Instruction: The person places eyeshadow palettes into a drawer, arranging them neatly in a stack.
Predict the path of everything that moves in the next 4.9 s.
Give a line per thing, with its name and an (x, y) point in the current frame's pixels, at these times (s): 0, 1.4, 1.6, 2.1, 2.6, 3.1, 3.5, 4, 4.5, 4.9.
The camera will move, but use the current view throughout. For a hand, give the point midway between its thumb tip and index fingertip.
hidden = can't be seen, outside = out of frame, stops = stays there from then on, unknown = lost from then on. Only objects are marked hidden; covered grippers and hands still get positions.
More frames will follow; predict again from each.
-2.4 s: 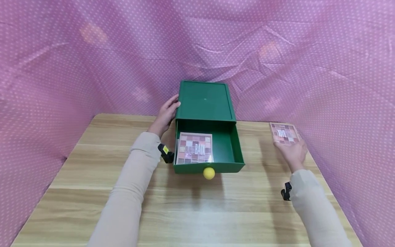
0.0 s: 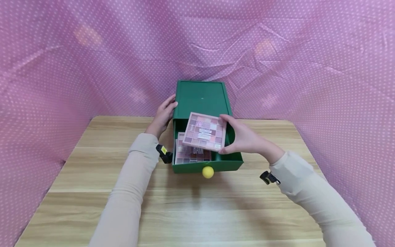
pink eyeshadow palette: (205, 132) (194, 146) (194, 146) (194, 146) (194, 146) (194, 146) (194, 146) (194, 146) (193, 141) (192, 133)
green drawer with yellow knob: (207, 148) (207, 148) (207, 148) (207, 148) (207, 148) (207, 148) (207, 148) (207, 147) (206, 143) (205, 138)
right hand: (217, 133) (204, 144) (204, 142) (206, 139) (203, 172) (202, 191) (202, 182) (201, 175) (201, 168) (200, 159)

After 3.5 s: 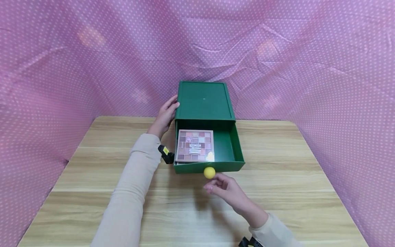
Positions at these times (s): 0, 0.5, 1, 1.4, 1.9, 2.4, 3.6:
pink eyeshadow palette: (196, 146) (196, 146) (194, 141) (194, 134) (194, 126) (193, 123) hidden
green drawer with yellow knob: (209, 148) (208, 148) (208, 144) (207, 139) (205, 134) (206, 130) (206, 128)
right hand: (204, 183) (202, 176) (202, 169) (201, 160) (199, 148) (199, 141) unknown

